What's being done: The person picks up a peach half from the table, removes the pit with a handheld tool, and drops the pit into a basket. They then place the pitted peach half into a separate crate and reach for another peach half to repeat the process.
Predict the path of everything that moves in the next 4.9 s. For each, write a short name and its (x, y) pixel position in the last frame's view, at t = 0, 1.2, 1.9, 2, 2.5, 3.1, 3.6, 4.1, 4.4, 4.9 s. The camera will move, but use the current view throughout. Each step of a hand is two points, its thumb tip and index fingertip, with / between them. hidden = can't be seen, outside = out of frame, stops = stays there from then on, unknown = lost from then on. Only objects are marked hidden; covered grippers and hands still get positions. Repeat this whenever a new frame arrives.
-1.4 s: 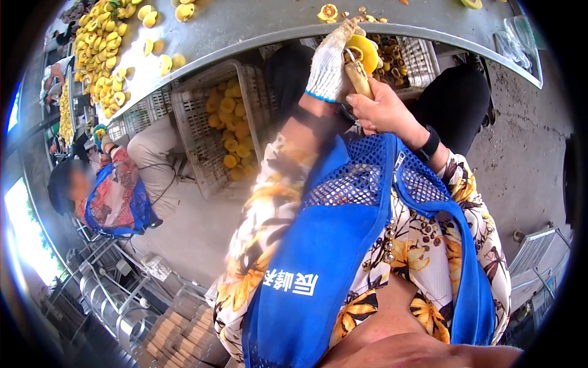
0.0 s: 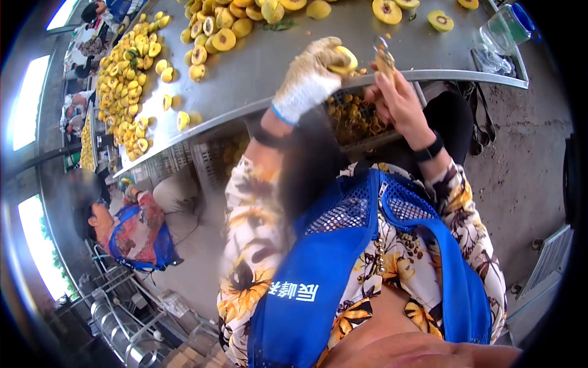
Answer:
wooden-handled pitting tool: (385, 61) (338, 123) (347, 126) (350, 121) (376, 102) (411, 55) (356, 102) (349, 119) (347, 112) (351, 118)
yellow peach half: (343, 61) (328, 104) (296, 115) (280, 125) hidden hidden hidden hidden hidden hidden
yellow peach half: hidden hidden hidden hidden (386, 8) (377, 60) (333, 95) (337, 107) (343, 97) (340, 106)
left hand: (342, 74)/(346, 56) (320, 90)/(323, 89) (262, 103)/(290, 98) (251, 114)/(276, 109) (345, 12)/(331, 9) (378, 54)/(367, 41) (313, 81)/(333, 78) (321, 90)/(337, 90) (334, 92)/(332, 83) (327, 92)/(337, 89)
right hand: (378, 78)/(369, 77) (337, 137)/(344, 134) (351, 136)/(361, 130) (355, 133)/(365, 128) (371, 118)/(382, 117) (392, 72)/(391, 58) (355, 118)/(363, 106) (349, 135)/(360, 128) (349, 128)/(359, 122) (350, 133)/(360, 127)

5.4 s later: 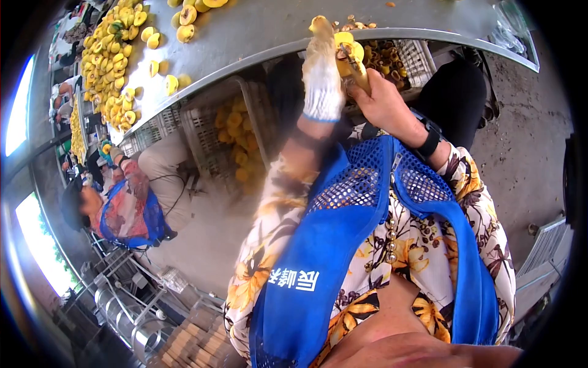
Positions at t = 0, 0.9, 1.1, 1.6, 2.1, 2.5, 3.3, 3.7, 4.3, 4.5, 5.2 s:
wooden-handled pitting tool: (358, 73) (363, 65) (359, 71) (368, 37) (354, 58) (366, 77) (392, 76) (397, 75) (404, 75) (407, 75) hidden
yellow peach half: (347, 50) (329, 52) (300, 55) (342, 58) (342, 55) (225, 112) hidden hidden hidden hidden hidden
pale yellow peach half: outside outside outside outside outside outside outside outside (376, 3) stops
left hand: (335, 38)/(332, 31) (299, 32)/(324, 38) (294, 48)/(298, 35) (338, 48)/(336, 42) (345, 58)/(352, 51) (206, 109)/(211, 102) (474, 3)/outside unknown
right hand: (353, 86)/(364, 85) (369, 81)/(359, 89) (365, 79)/(369, 72) (360, 55)/(369, 52) (354, 71)/(367, 64) (362, 101)/(384, 97) (404, 89)/(404, 86) (406, 81)/(404, 83) (416, 82)/(411, 79) (421, 86)/(415, 84) unknown

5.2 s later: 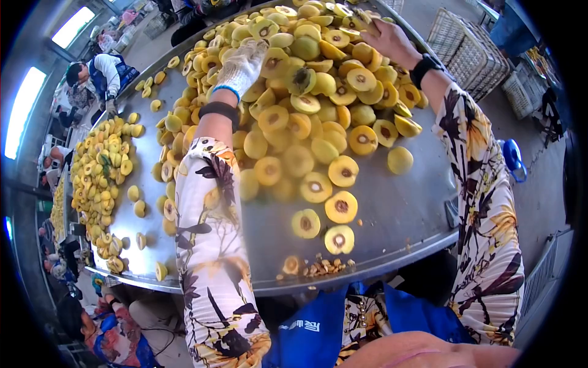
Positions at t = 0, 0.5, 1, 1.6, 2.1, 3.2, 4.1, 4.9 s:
wooden-handled pitting tool: (365, 20) (349, 38) (337, 53) (329, 120) (320, 165) (341, 199) (367, 233) (379, 267)
heap of peach halves: (294, 97) (297, 111) (299, 128) (303, 189) (285, 231) (277, 292) outside outside
left hand: (266, 52)/(257, 43) (258, 56)/(264, 46) (286, 65)/(286, 66) (288, 166)/(285, 148) (269, 221)/(266, 208) (259, 242)/(253, 230) (320, 242)/(315, 225) (338, 258)/(339, 234)
right hand: (361, 34)/(367, 26) (338, 40)/(333, 34) (335, 65)/(340, 58) (331, 136)/(333, 121) (328, 176)/(327, 168) (346, 206)/(343, 187) (370, 244)/(371, 232) (368, 281)/(375, 258)

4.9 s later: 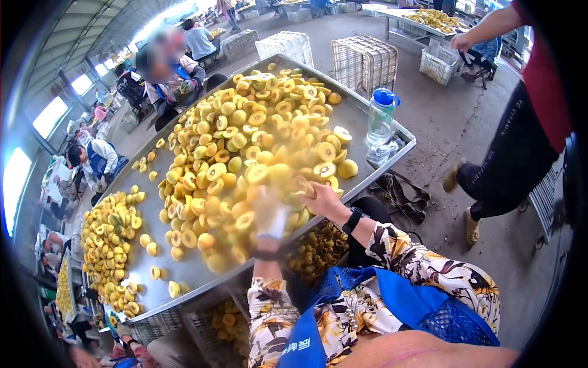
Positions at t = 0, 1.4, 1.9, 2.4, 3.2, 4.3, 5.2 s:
wooden-handled pitting tool: (304, 188) (295, 227) (292, 240) (293, 245) (302, 259) (287, 230) (293, 260)
yellow peach half: hidden (238, 254) (238, 254) (238, 254) (238, 254) (280, 250) (279, 251)
left hand: (283, 199)/(276, 183) (271, 220)/(271, 213) (267, 218)/(272, 215) (284, 227)/(278, 220) (230, 271)/(218, 271) (270, 245)/(275, 238) (269, 242)/(271, 237)
right hand: (300, 197)/(301, 186) (296, 238)/(305, 232) (296, 251)/(297, 244) (297, 261)/(297, 259) (307, 269)/(306, 263) (283, 243)/(286, 236) (298, 271)/(295, 264)

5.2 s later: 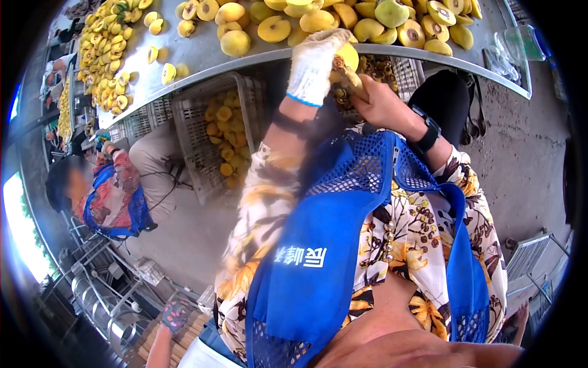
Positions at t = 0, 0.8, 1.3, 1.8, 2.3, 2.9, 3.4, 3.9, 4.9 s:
wooden-handled pitting tool: (353, 81) (352, 85) (368, 80) (385, 75) (354, 86) (410, 75) (365, 80) (351, 104) (368, 36)
yellow peach half: (345, 59) (353, 59) (355, 45) (334, 42) (349, 54) (332, 36) (231, 106) hidden hidden
yellow peach half: (274, 29) (274, 29) (274, 29) (274, 29) (274, 29) (274, 29) (274, 29) (291, 37) (332, 62)
left hand: (339, 37)/(342, 33) (351, 48)/(349, 41) (333, 23)/(349, 26) (303, 20)/(324, 19) (332, 27)/(343, 31) (304, 22)/(329, 22) (205, 89)/(203, 90) (282, 29)/(279, 19) (295, 38)/(332, 37)
right hand: (352, 99)/(352, 87) (348, 111)/(344, 105) (367, 114)/(362, 106) (374, 89)/(379, 82) (353, 103)/(352, 93) (391, 102)/(391, 104) (363, 96)/(366, 87) (359, 120)/(362, 114) (358, 52)/(371, 34)

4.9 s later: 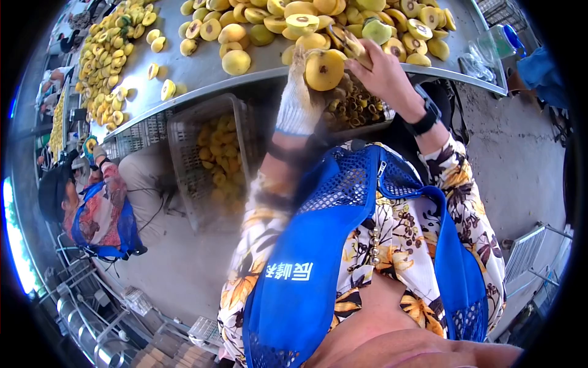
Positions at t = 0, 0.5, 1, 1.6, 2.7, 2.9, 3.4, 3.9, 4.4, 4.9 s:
wooden-handled pitting tool: (355, 48) (341, 80) (335, 92) (342, 93) (335, 91) (332, 94) (339, 89) (346, 88) (348, 97) (348, 89)
yellow peach half: (324, 70) (329, 69) (325, 80) (334, 72) (326, 76) (322, 84) (327, 80) (320, 77) (325, 80) (336, 79)
left hand: (293, 49)/(324, 50) (311, 63)/(319, 57) (310, 60)/(320, 58) (327, 67)/(323, 57) (318, 66)/(317, 61) (314, 65)/(319, 63) (317, 60)/(323, 56) (286, 55)/(316, 55) (297, 52)/(324, 56) (329, 68)/(328, 59)
right hand: (346, 62)/(357, 47) (343, 100)/(351, 89) (343, 109)/(345, 96) (347, 112)/(349, 104) (336, 111)/(340, 103) (343, 111)/(345, 101) (339, 102)/(346, 84) (347, 100)/(355, 90) (346, 107)/(353, 92) (348, 103)/(359, 103)

